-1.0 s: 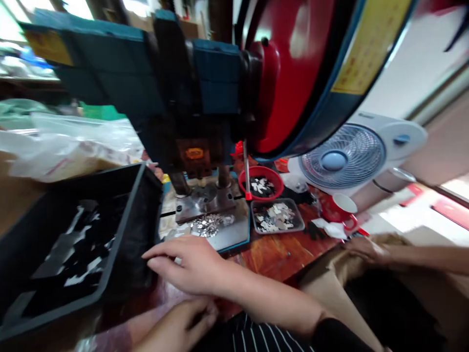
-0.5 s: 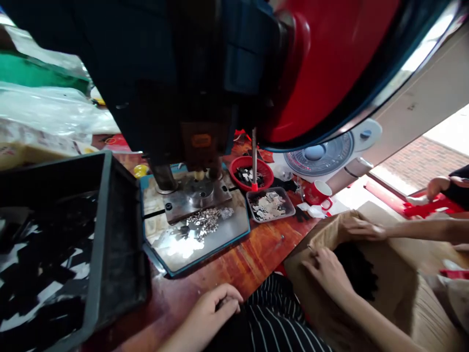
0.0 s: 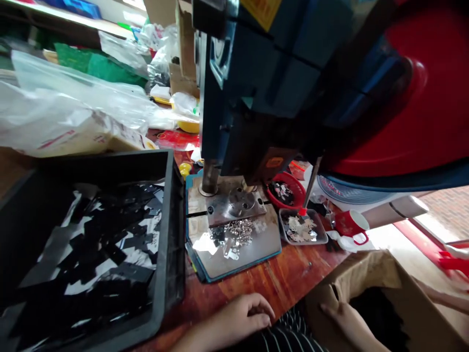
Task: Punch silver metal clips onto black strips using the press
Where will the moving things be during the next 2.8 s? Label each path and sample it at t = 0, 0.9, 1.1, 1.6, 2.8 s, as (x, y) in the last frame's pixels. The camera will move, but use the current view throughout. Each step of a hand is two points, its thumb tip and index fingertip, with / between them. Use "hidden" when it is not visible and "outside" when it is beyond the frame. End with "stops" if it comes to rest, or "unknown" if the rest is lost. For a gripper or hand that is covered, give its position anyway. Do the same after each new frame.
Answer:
brown cardboard box of black strips: (404, 328) (398, 320) (401, 326) (410, 335) outside
left hand: (270, 322)/(275, 318) (323, 335)/(326, 328) (349, 312)/(331, 280) (346, 302)/(336, 274) (353, 270)/(346, 271)

